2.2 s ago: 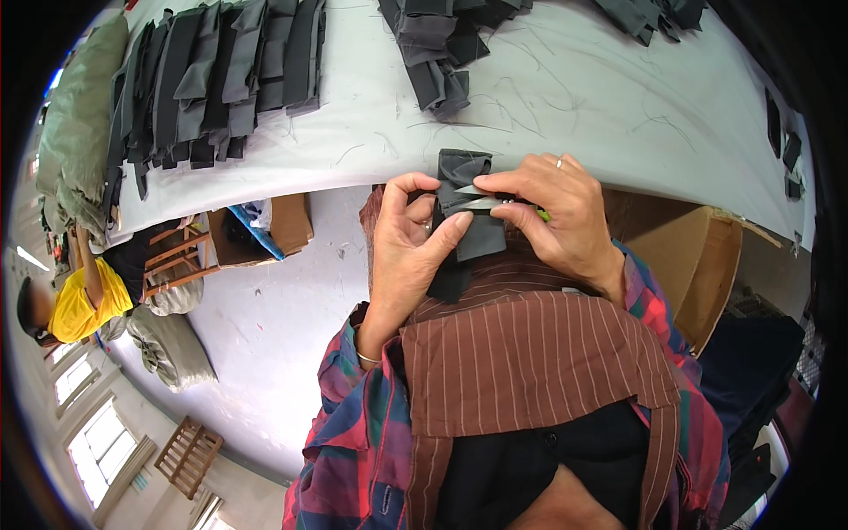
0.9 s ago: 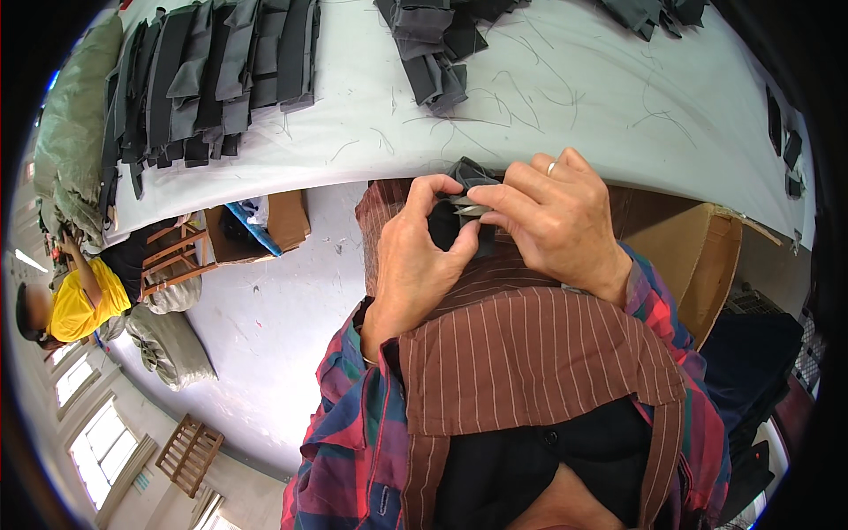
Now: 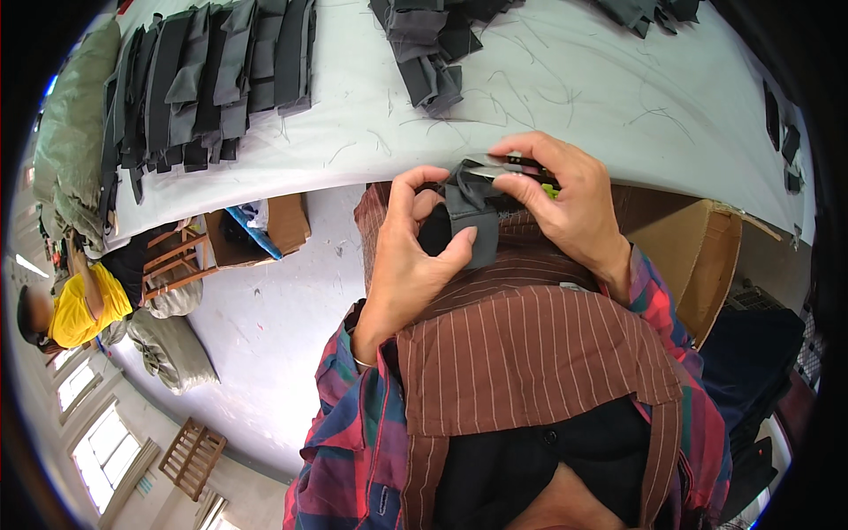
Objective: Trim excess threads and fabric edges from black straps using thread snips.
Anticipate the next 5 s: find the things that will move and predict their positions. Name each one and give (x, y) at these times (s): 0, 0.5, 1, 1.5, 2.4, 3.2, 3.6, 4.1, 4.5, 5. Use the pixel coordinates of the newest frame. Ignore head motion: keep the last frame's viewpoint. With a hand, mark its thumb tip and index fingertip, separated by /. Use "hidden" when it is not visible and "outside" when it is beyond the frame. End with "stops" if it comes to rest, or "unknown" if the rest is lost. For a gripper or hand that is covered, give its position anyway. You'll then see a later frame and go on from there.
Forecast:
black and grey fabric strap: (466, 215) (467, 211) (436, 205) (441, 199) (461, 198) (482, 190) (474, 200) (496, 202) (497, 223) (507, 227)
thread snips with green ribbon: (510, 167) (503, 152) (515, 183) (504, 191) (493, 169) (549, 110) (545, 144) (548, 133) (541, 145) (534, 148)
left hand: (472, 232)/(443, 177) (452, 237)/(452, 218) (441, 213)/(424, 162) (446, 211)/(435, 162) (477, 221)/(443, 166) (458, 168)/(471, 173) (428, 162)/(444, 177) (477, 200)/(468, 175) (489, 235)/(489, 228) (505, 237)/(499, 229)
right hand: (500, 180)/(504, 156) (484, 161)/(484, 166) (509, 183)/(504, 168) (493, 198)/(496, 184) (498, 166)/(483, 145) (515, 124)/(516, 129) (513, 162)/(510, 162) (518, 152)/(516, 150) (515, 159)/(513, 157) (515, 160)/(523, 166)

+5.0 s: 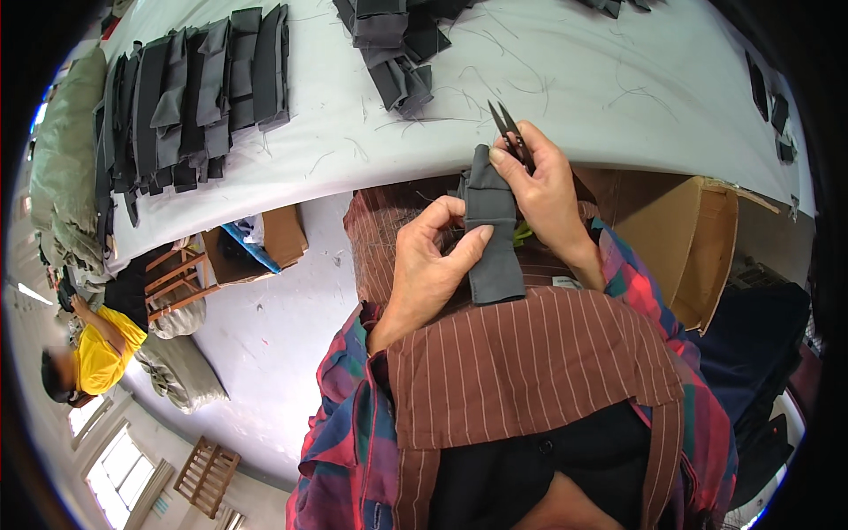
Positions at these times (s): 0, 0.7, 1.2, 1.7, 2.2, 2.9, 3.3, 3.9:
black and grey fabric strap: (492, 220) (494, 253) (503, 262) (503, 255) (506, 248) (495, 236) (497, 242) (508, 237)
thread snips with green ribbon: (513, 139) (491, 183) (508, 214) (507, 218) (523, 212) (538, 230) (522, 231) (561, 192)
left hand: (490, 231)/(484, 223) (489, 253)/(480, 220) (502, 246)/(493, 222) (499, 241)/(488, 218) (502, 245)/(492, 220) (492, 240)/(481, 212) (493, 241)/(483, 213) (496, 247)/(485, 206)
right hand: (494, 153)/(503, 158) (476, 200)/(481, 196) (490, 238)/(513, 214) (494, 225)/(503, 220) (505, 217)/(512, 215) (541, 232)/(538, 219) (522, 233)/(522, 224) (539, 204)/(542, 176)

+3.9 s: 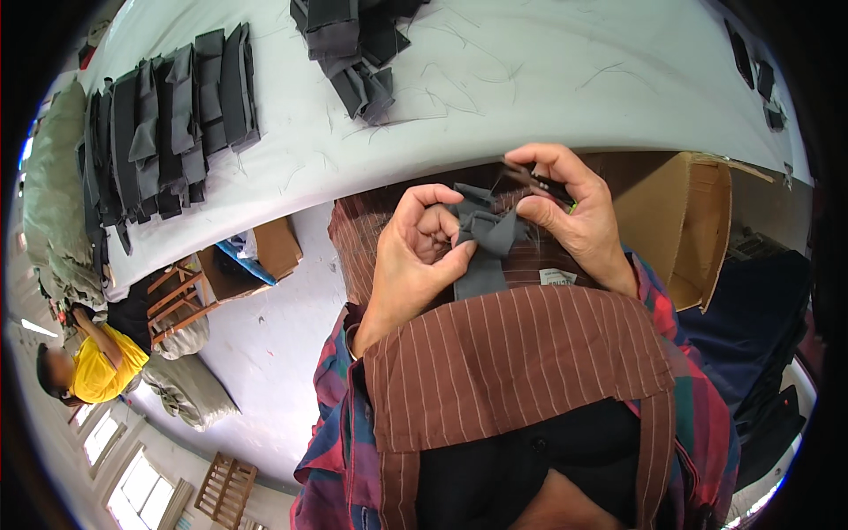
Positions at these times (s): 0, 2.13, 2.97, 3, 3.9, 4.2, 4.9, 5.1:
black and grey fabric strap: (486, 233) (446, 240) (411, 225) (411, 224) (345, 169) (349, 151) (360, 141) (362, 140)
thread snips with green ribbon: (535, 182) (489, 192) (481, 178) (481, 177) (471, 179) (466, 172) (440, 176) (432, 177)
left hand: (474, 245)/(459, 203) (434, 210)/(442, 202) (382, 195)/(387, 187) (384, 196)/(389, 188) (360, 218)/(328, 209) (380, 205)/(353, 210) (393, 190)/(360, 189) (397, 187)/(357, 180)
right hand: (513, 196)/(513, 167) (492, 197)/(484, 185) (489, 187)/(482, 165) (489, 187)/(482, 165) (462, 200)/(448, 169) (460, 184)/(450, 163) (441, 192)/(435, 166) (433, 191)/(429, 169)

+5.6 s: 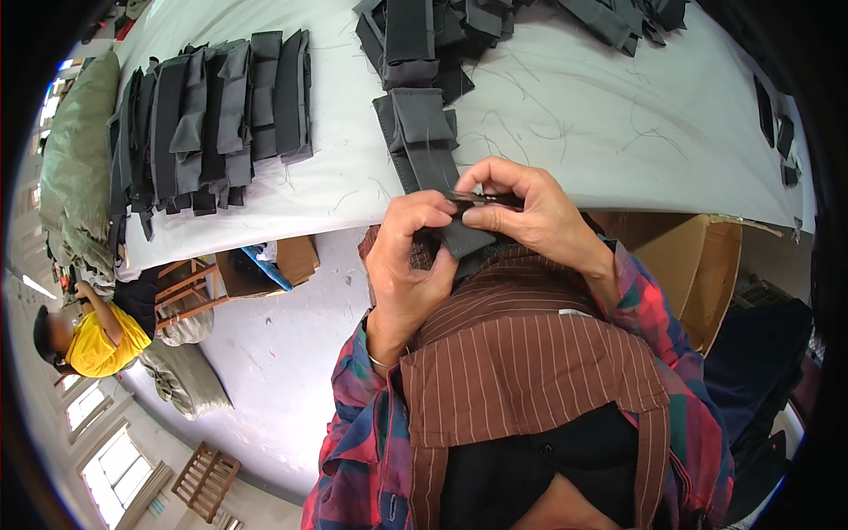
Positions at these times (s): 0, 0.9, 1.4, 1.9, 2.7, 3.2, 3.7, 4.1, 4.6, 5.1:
black and grey fabric strap: (432, 179) (425, 186) (438, 195) (436, 197) (454, 215) (462, 225) (466, 226) (481, 244) (480, 209) (500, 198)
thread snips with green ribbon: (482, 201) (495, 247) (499, 199) (501, 206) (482, 227) (489, 234) (493, 232) (525, 199) (536, 200) (530, 212)
left hand: (457, 234)/(435, 216) (441, 228)/(430, 188) (457, 244)/(448, 206) (463, 252)/(453, 222) (471, 276)/(467, 241) (473, 290)/(472, 257) (474, 290)/(475, 251) (466, 280)/(467, 248) (471, 275)/(476, 264) (494, 253)/(488, 208)
right hand: (469, 213)/(465, 195) (483, 264)/(477, 242) (498, 210)/(492, 189) (499, 217)/(496, 196) (484, 240)/(483, 219) (487, 245)/(487, 227) (493, 243)/(491, 228) (509, 205)/(494, 182) (503, 204)/(519, 214) (508, 218)/(523, 229)

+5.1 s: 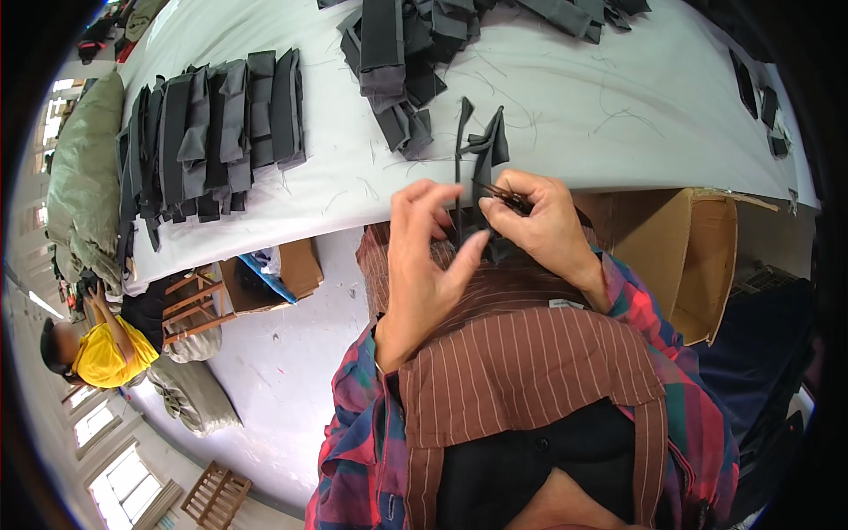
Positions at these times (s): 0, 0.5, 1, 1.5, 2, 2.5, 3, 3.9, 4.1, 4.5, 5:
black and grey fabric strap: (477, 185) (454, 159) (469, 143) (473, 141) (473, 140) (472, 141) (465, 148) stops
thread snips with green ribbon: (507, 197) (515, 187) (552, 149) (535, 162) (526, 162) (524, 162) (532, 154) (512, 175) (507, 174) stops
left hand: (477, 240)/(464, 193) (468, 169)/(432, 119) (484, 158)/(464, 120) (490, 164)/(466, 125) (492, 166)/(467, 125) (491, 167)/(468, 126) (478, 166)/(458, 125) stops
right hand: (487, 205)/(503, 214) (500, 196)/(507, 187) (530, 152)/(536, 140) (531, 166)/(540, 158) (525, 165)/(536, 157) (526, 164)/(537, 160) (532, 159)/(537, 149) (511, 180)/(518, 168) (508, 174)/(516, 169) stops

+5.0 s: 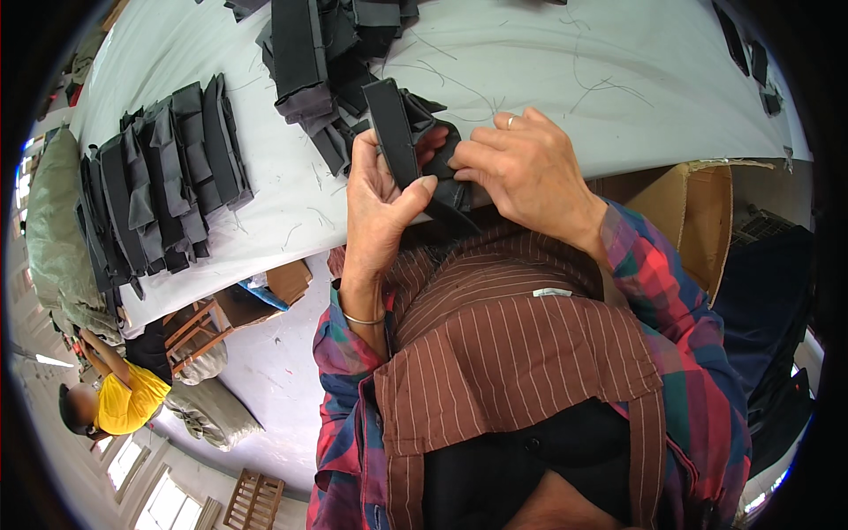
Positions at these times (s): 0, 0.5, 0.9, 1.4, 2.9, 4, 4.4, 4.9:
black and grey fabric strap: (413, 154) (411, 157) (404, 158) (405, 157) (377, 268) (344, 227) (356, 242) (309, 284)
thread snips with green ribbon: (464, 174) (476, 190) (528, 162) (492, 179) (515, 237) (445, 250) (466, 217) (542, 72)
left hand: (430, 180)/(403, 128) (428, 182)/(400, 130) (424, 184)/(393, 133) (426, 182)/(396, 133) (342, 264)/(342, 209) (369, 262)/(332, 208) (347, 247)/(324, 193) (266, 284)/(291, 243)
right hand: (466, 172)/(472, 164) (480, 190)/(467, 183) (521, 170)/(517, 155) (488, 185)/(487, 171) (464, 255)/(472, 252) (454, 247)/(423, 246) (453, 221)/(440, 229) (517, 76)/(496, 65)

